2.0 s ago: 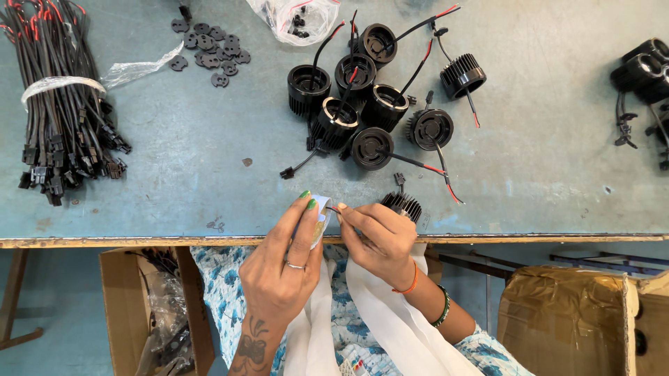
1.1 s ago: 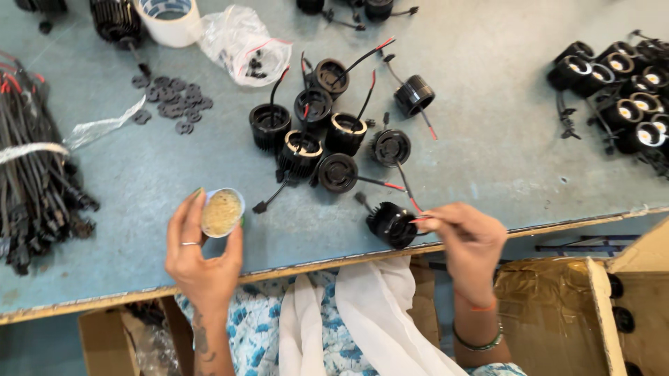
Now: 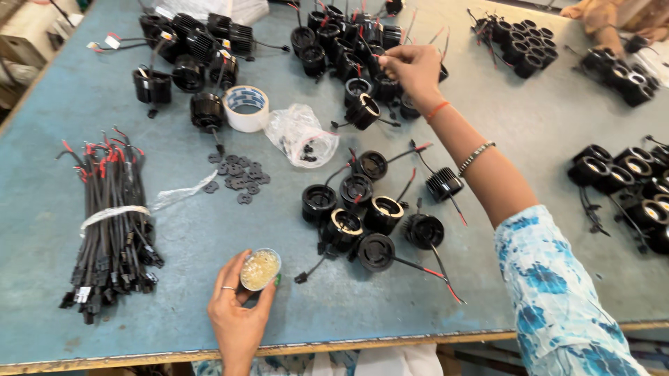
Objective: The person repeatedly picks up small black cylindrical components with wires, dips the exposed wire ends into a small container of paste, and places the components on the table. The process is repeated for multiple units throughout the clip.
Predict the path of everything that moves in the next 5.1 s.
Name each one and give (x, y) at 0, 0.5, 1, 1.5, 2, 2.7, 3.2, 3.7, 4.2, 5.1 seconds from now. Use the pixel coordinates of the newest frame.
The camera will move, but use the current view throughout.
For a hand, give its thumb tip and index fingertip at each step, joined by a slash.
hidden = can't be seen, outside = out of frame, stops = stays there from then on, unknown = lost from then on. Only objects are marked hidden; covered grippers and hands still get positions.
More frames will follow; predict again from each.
small round container of yellow paste: (259, 269) (257, 268) (260, 270) (266, 275) (270, 275) (276, 275) (277, 274) (277, 274) (277, 274) (316, 308)
black cylindrical component with wires: (362, 112) (323, 79) (339, 85) (339, 85) hidden hidden hidden hidden hidden hidden
black cylindrical component with wires: (444, 184) (444, 184) (444, 184) (445, 189) (452, 274) (452, 274) (425, 306) (390, 313) stops
left hand: (270, 280)/(248, 251) (269, 279)/(245, 249) (270, 282)/(249, 251) (278, 286)/(258, 257) (281, 287)/(263, 257) (287, 286)/(267, 257) (286, 282)/(255, 259) (394, 338)/(395, 326) (365, 332)/(361, 324) (322, 320)/(304, 289)
right hand: (383, 58)/(383, 56) (340, 37)/(343, 36) (440, 74)/(441, 64) (448, 198)/(438, 174) (450, 263)/(447, 268) (463, 277)/(463, 272) (436, 316)/(439, 315) (398, 330)/(400, 324) (388, 328)/(393, 321) (383, 323)/(385, 316)

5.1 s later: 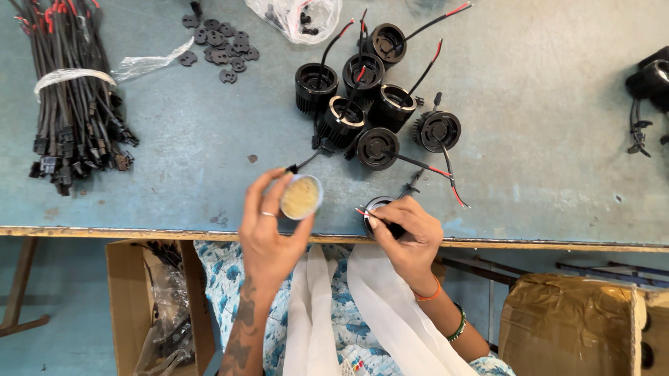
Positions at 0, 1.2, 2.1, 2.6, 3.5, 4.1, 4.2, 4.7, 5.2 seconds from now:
small round container of yellow paste: (300, 197) (334, 214) (339, 218) (326, 215) (325, 215) (223, 149) (223, 151) (227, 147) (226, 143)
black cylindrical component with wires: (382, 216) (383, 216) (381, 217) (384, 217) (385, 218) (501, 219) (540, 192) (472, 2) outside
left hand: (307, 211)/(287, 176) (335, 229)/(326, 191) (333, 232)/(338, 196) (323, 229)/(320, 191) (326, 231)/(319, 191) (247, 161)/(212, 127) (245, 166)/(210, 131) (246, 160)/(214, 125) (245, 158)/(214, 123)
right hand: (373, 219)/(377, 213) (367, 218)/(372, 212) (360, 219)/(363, 214) (365, 219)/(369, 214) (365, 221)/(369, 214) (539, 191)/(538, 198) (582, 164)/(579, 172) outside (460, 38)/(458, 17)

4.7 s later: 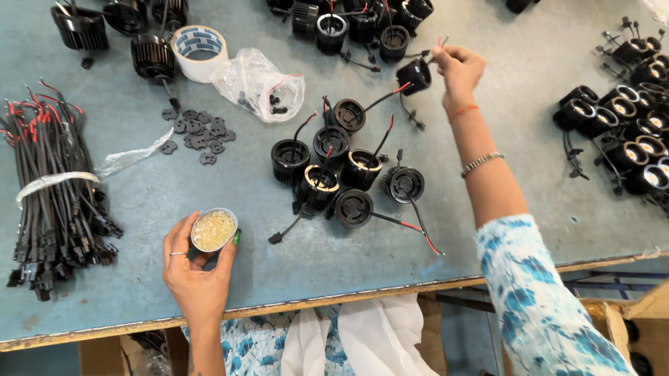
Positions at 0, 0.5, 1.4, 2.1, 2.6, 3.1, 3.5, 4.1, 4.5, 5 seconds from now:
small round container of yellow paste: (213, 231) (212, 227) (222, 239) (222, 240) (240, 242) (241, 242) (241, 242) (266, 262) (315, 277) (320, 279)
black cylindrical component with wires: (414, 76) (399, 71) stops
black cylindrical component with wires: (405, 185) (405, 185) (407, 234) (402, 243) (398, 238) (404, 239) (404, 242) stops
left hand: (232, 239)/(200, 212) (231, 237)/(199, 210) (239, 246)/(209, 220) (239, 248)/(209, 220) (257, 250)/(215, 221) (341, 277)/(339, 264) (314, 276)/(293, 258) (274, 266)/(247, 242) (321, 285)/(300, 254) (324, 286)/(304, 256)
right hand: (434, 46)/(436, 49) (408, 108)/(403, 93) (404, 267)/(413, 222) (363, 292)/(354, 253) (348, 266)/(342, 262) (353, 268)/(351, 260) (356, 270)/(354, 264) (351, 268)/(354, 262) (344, 273)/(347, 265) (341, 271)/(344, 263)

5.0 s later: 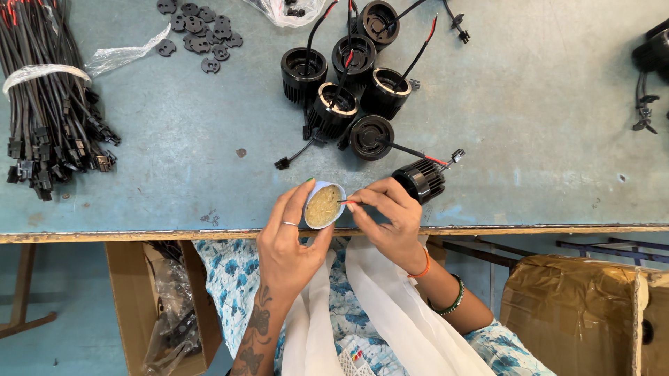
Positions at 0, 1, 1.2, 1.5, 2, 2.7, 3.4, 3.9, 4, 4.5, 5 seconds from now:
small round container of yellow paste: (324, 206) (322, 206) (321, 206) (291, 195) (210, 152) (205, 148) (209, 150) stops
black cylindrical component with wires: (420, 181) (418, 188) (419, 190) (424, 186) (508, 139) outside outside stops
left hand: (330, 216)/(310, 180) (320, 215)/(312, 183) (320, 215)/(310, 181) (295, 208)/(274, 170) (234, 164)/(194, 129) (226, 160)/(188, 126) (229, 161)/(192, 127) stops
right hand: (350, 202)/(354, 194) (346, 202)/(346, 197) (345, 202)/(345, 196) (367, 196)/(368, 189) (580, 63)/(571, 71) outside outside outside outside outside outside

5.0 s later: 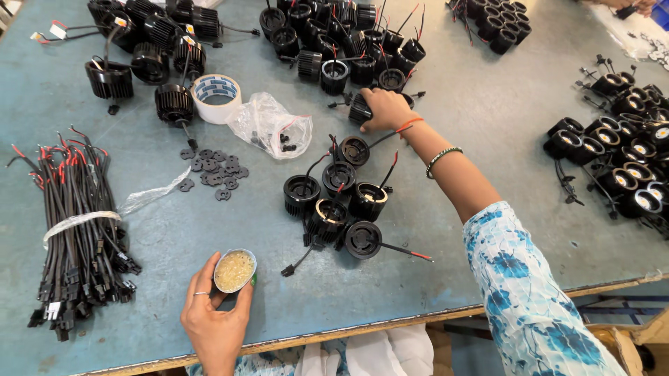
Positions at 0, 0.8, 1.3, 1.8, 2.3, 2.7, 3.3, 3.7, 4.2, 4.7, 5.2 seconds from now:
small round container of yellow paste: (234, 272) (235, 271) (235, 272) (240, 274) (248, 280) (355, 334) (359, 328) (358, 328) (358, 326) (329, 318) (333, 317)
black cylindrical component with wires: (363, 109) (360, 84) (368, 94) stops
black cylindrical component with wires: (363, 239) (363, 239) (363, 239) (363, 240) (399, 275) (378, 292) (380, 297) (377, 294) (375, 293) (381, 283) (379, 285)
left hand: (247, 279)/(218, 254) (247, 279)/(218, 253) (247, 281)/(218, 253) (253, 283)/(226, 257) (260, 292)/(235, 261) (359, 353)/(352, 304) (366, 345)/(353, 298) (364, 345)/(349, 301) (364, 342)/(351, 301) (338, 331)/(319, 296) (343, 331)/(323, 294)
right hand: (364, 131)/(364, 94) (362, 92)/(360, 88) (405, 160)/(406, 158) (397, 254)/(398, 245) (407, 253)/(409, 244) (364, 287)/(361, 283) (363, 284)/(360, 281) (361, 285)/(358, 279) (361, 283)/(360, 279) (356, 298)/(358, 292) (346, 300)/(350, 294)

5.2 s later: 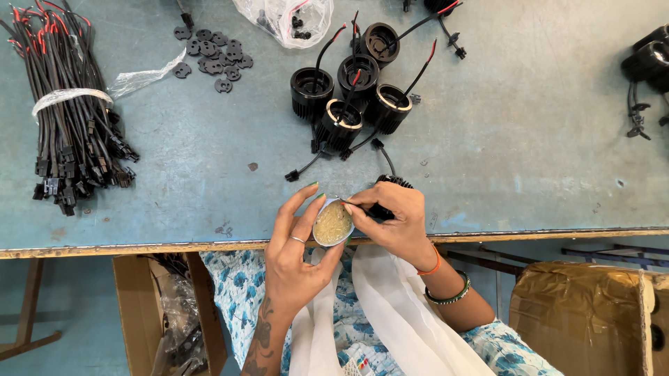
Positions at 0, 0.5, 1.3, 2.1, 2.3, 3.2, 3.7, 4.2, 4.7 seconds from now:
small round container of yellow paste: (332, 222) (332, 223) (314, 218) (328, 221) (325, 220) (213, 157) (215, 159) (215, 153) (214, 151)
black cylindrical component with wires: (388, 198) (390, 198) (393, 198) (392, 197) (393, 196) (454, 171) (517, 7) outside outside
left hand: (342, 237)/(322, 197) (340, 236)/(321, 197) (320, 232)/(301, 195) (324, 237)/(320, 199) (321, 236)/(316, 197) (233, 169)/(197, 135) (233, 172)/(199, 139) (234, 167)/(199, 135) (232, 165)/(197, 133)
right hand: (349, 208)/(353, 201) (353, 207)/(357, 201) (356, 215)/(360, 213) (352, 219)/(355, 217) (353, 219)/(357, 217) (500, 139)/(503, 140) outside outside outside

